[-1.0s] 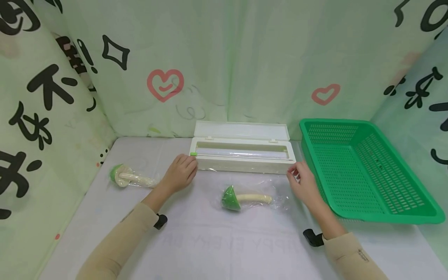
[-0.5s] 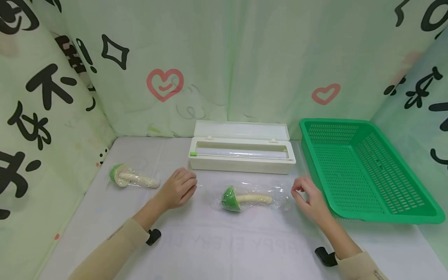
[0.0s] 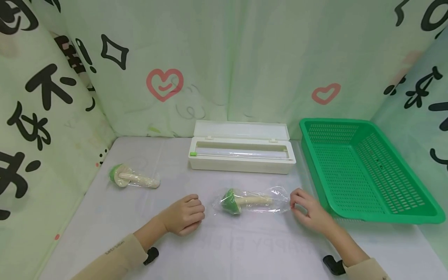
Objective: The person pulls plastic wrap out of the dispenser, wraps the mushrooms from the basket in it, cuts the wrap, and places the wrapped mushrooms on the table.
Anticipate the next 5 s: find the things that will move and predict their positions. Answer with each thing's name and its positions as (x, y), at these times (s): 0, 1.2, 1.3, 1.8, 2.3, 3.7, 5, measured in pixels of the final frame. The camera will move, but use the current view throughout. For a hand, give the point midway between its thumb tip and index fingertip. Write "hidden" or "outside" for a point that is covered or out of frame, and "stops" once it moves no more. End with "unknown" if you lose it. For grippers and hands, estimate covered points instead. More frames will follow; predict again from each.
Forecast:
left hand: (208, 217) (222, 212) (220, 209) (224, 202) (223, 201) (248, 197) (249, 195)
right hand: (297, 206) (288, 206) (286, 202) (267, 199) (266, 199) (272, 193) (270, 201)

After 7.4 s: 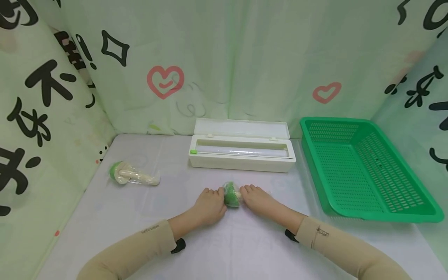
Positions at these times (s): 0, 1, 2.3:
right hand: (250, 194) (262, 196) unknown

